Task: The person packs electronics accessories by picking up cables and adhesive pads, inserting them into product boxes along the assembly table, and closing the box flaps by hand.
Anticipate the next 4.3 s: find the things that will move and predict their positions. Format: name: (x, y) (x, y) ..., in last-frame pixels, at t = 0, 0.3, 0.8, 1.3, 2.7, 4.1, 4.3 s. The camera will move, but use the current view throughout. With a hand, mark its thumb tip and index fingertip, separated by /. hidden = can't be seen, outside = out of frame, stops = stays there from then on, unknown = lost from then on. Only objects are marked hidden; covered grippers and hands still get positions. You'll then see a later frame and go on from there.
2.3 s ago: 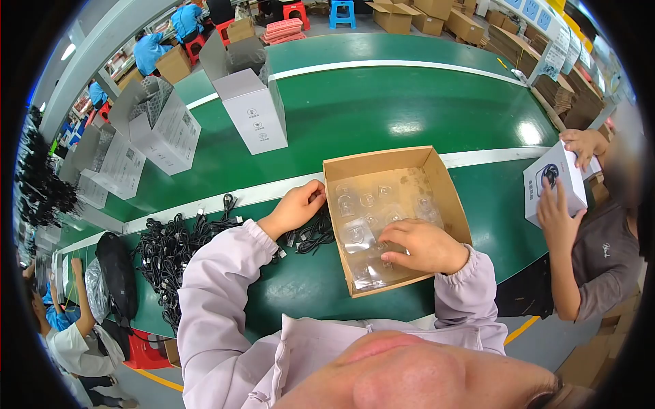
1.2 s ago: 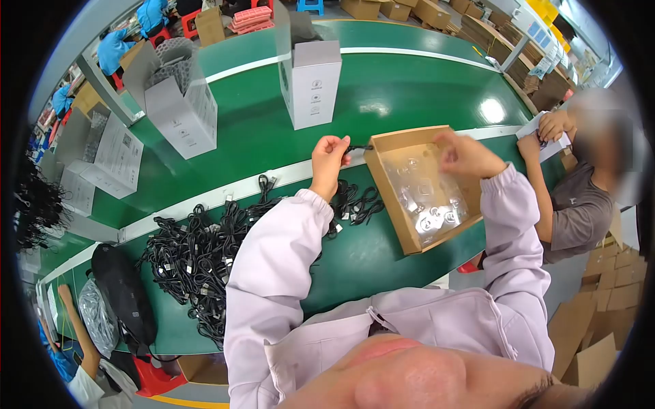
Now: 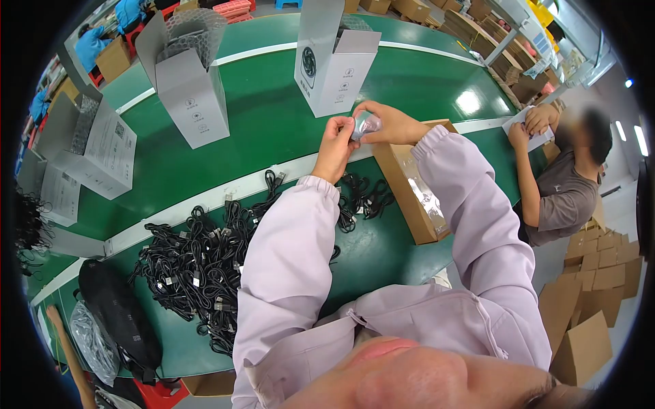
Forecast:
white fan product box: (335, 69) (335, 69) (335, 69) (343, 67) (518, 144) stops
coiled black USB cable: (360, 127) (397, 7) (376, 46) (368, 38) hidden hidden hidden
clear adhesive pad: (367, 123) (410, 7) (390, 47) (378, 37) hidden hidden hidden
coiled black USB cable: hidden hidden hidden hidden (368, 209) (341, 146) (306, 120)
clear adhesive pad: hidden hidden hidden hidden (401, 159) (336, 141) (319, 114)
left hand: (346, 116)/(351, 119) (347, 117)/(353, 124) (354, 123)/(357, 130) (347, 122)/(352, 129) (372, 216)/(359, 205) (326, 130)/(333, 128) (288, 113)/(293, 110)
right hand: (364, 132)/(358, 114) (401, 21)/(406, 12) (386, 51)/(381, 36) (380, 37)/(369, 31) (401, 175)/(400, 141) (332, 136)/(335, 126) (307, 125)/(313, 101)

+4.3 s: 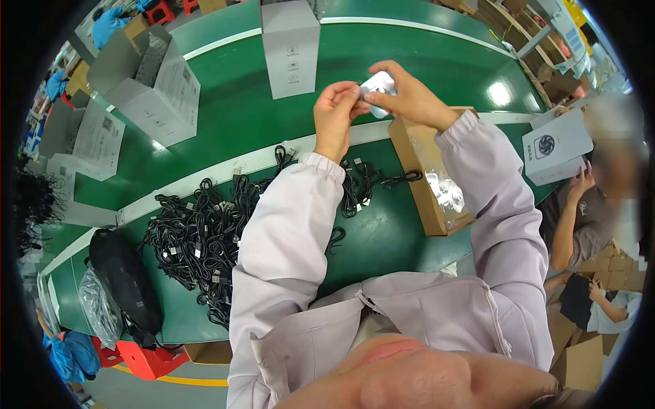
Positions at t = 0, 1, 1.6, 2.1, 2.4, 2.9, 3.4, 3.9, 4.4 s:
white fan product box: (291, 49) (286, 52) (329, 38) (346, 38) (333, 46) (345, 42) (347, 43) (352, 47) (375, 51)
coiled black USB cable: (366, 94) (286, 54) (368, 47) (338, 60) (348, 49) (363, 32) (347, 24) (345, 28) hidden
clear adhesive pad: (379, 90) hidden hidden hidden hidden (372, 31) (359, 28) hidden hidden
left hand: (351, 86)/(354, 84) (307, 84)/(316, 92) (307, 80)/(314, 86) (333, 21)/(326, 34) (316, 36)/(316, 46) (346, 37)/(345, 46) (356, 46)/(355, 55) (363, 56)/(361, 65) (380, 175)/(372, 153)
right hand: (368, 99)/(373, 78) (295, 61)/(290, 51) (372, 56)/(372, 44) (355, 64)/(349, 55) (412, 73)/(407, 64) (364, 39)/(367, 28) (354, 33)/(356, 15) (346, 39)/(343, 26) (386, 44)/(387, 13)

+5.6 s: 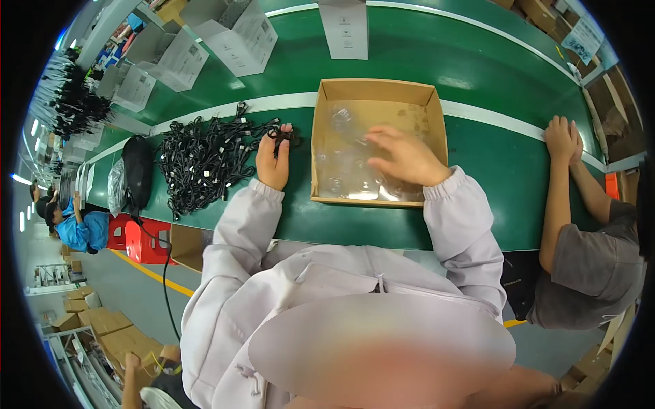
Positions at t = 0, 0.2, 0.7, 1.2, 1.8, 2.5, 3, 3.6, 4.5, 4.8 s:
white fan product box: (238, 38) (238, 38) (238, 38) (238, 38) (238, 38) (269, 28) (269, 33) (251, 26) stops
coiled black USB cable: (283, 136) (312, 106) (343, 127) (213, 7) (254, 17) hidden hidden hidden hidden hidden
clear adhesive pad: (355, 133) (367, 115) (344, 142) (209, 13) hidden hidden hidden hidden hidden hidden
coiled black USB cable: hidden hidden hidden hidden hidden hidden hidden (289, 139) (256, 126) (245, 126)
left hand: (288, 140)/(286, 127) (313, 123)/(314, 105) (336, 141)/(346, 126) (214, 19)/(211, 11) (251, 23)/(255, 17) (281, 29)/(264, 23) (290, 39)/(277, 19) (290, 146)/(291, 130) (261, 128)/(260, 122) (253, 132)/(248, 125)
right hand: (375, 164)/(369, 141) (383, 132)/(381, 119) (365, 139)/(360, 132) (364, 146)/(362, 135) (361, 149)/(361, 144) (360, 161)/(363, 160) (377, 149)/(376, 134) (375, 160)/(374, 138) (344, 180)/(340, 164) (341, 184)/(343, 175)

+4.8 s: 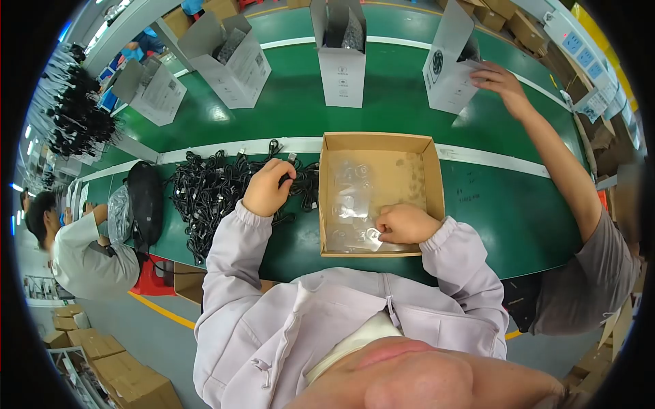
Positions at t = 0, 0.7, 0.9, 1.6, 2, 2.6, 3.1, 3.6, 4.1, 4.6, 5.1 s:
white fan product box: (232, 66) (232, 66) (232, 66) (232, 66) (232, 66) (232, 66) (232, 66) (232, 66) (232, 66) (292, 55) (302, 56)
coiled black USB cable: (286, 176) (275, 176) (280, 170) (288, 158) (274, 156) (334, 173) (352, 139) (237, 34) (268, 42) hidden hidden
clear adhesive pad: hidden (380, 213) (384, 214) (386, 214) (383, 213) (407, 167) (354, 136) (235, 37) hidden hidden hidden
left hand: (295, 183)/(290, 175) (282, 182)/(279, 166) (285, 179)/(282, 158) (290, 170)/(287, 146) (287, 162)/(285, 152) (337, 173)/(339, 160) (352, 147)/(356, 137) (239, 42)/(237, 29) (259, 55)/(272, 43) (279, 58)/(278, 43) (303, 132)/(299, 111)
right hand: (384, 239)/(386, 231) (386, 224)/(385, 195) (385, 228)/(384, 204) (390, 226)/(384, 209) (388, 222)/(397, 214) (399, 174)/(405, 183) (403, 169)/(404, 176) (392, 180)/(398, 186) (391, 183)/(397, 190) (387, 185)/(394, 191) (383, 215)/(388, 199)

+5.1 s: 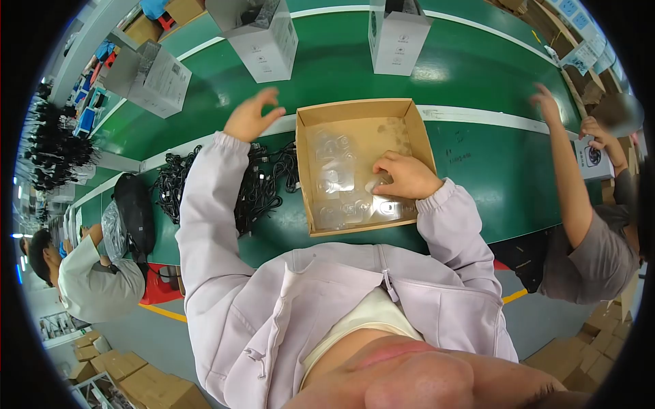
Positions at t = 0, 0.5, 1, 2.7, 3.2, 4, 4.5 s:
coiled black USB cable: hidden (289, 143) (288, 140) (285, 139) (285, 139) (264, 133) (261, 118)
clear adhesive pad: hidden (382, 183) (386, 175) (380, 169) (387, 174) (385, 164) (382, 152)
left hand: (281, 112)/(274, 92) (295, 152)/(284, 146) (295, 147)/(282, 144) (292, 144)/(280, 141) (292, 143)/(279, 142) (265, 111)/(258, 119) (266, 122)/(258, 111)
right hand: (377, 187)/(379, 170) (384, 193)/(382, 174) (383, 184)/(386, 177) (384, 172)/(386, 167) (385, 176)/(386, 173) (377, 170)/(382, 161) (381, 163)/(381, 146)

